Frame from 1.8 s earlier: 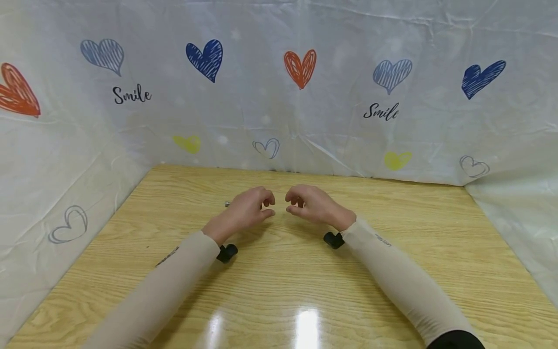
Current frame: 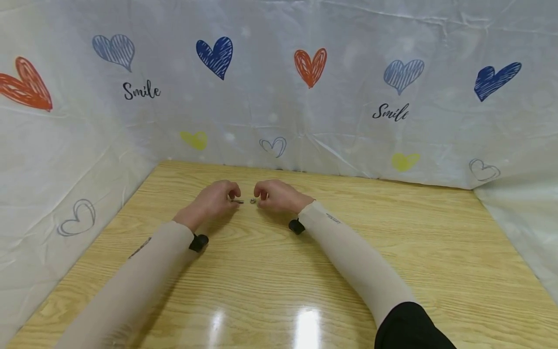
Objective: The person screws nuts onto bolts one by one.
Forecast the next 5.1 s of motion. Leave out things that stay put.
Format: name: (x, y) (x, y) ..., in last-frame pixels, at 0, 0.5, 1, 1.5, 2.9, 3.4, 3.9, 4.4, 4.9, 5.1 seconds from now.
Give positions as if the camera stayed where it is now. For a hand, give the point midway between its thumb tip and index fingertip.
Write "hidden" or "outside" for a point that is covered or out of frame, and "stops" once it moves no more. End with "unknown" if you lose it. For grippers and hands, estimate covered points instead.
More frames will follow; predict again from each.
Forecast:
silver metal bolt: (237, 202) (237, 201) (238, 200) (237, 202) (264, 201) (276, 203) (286, 204) (299, 206) (304, 206) (304, 206)
small silver hex nut: (253, 202) (253, 200) (253, 201) hidden (281, 201) (292, 202) (302, 203) (308, 206) (312, 207) (313, 207)
left hand: (225, 201) (220, 200) (220, 200) (220, 202) (246, 202) (258, 204) (267, 205) (279, 207) (285, 206) (286, 206)
right hand: (242, 199) (239, 199) (237, 201) (238, 203) (266, 200) (276, 201) (286, 203) (292, 206) stops

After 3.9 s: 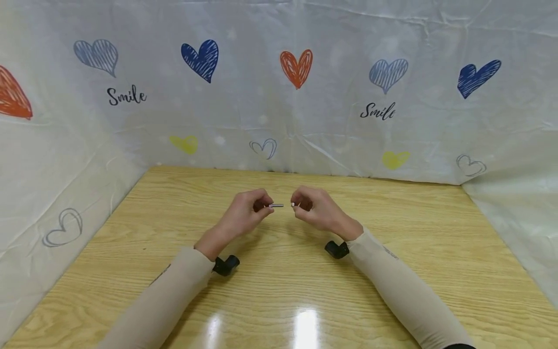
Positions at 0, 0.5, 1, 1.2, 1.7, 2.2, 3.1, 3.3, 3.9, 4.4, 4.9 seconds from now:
silver metal bolt: (276, 206) (289, 207) (294, 208) stops
small silver hex nut: (293, 205) (299, 207) (303, 208) stops
left hand: (258, 207) (269, 209) (275, 208) stops

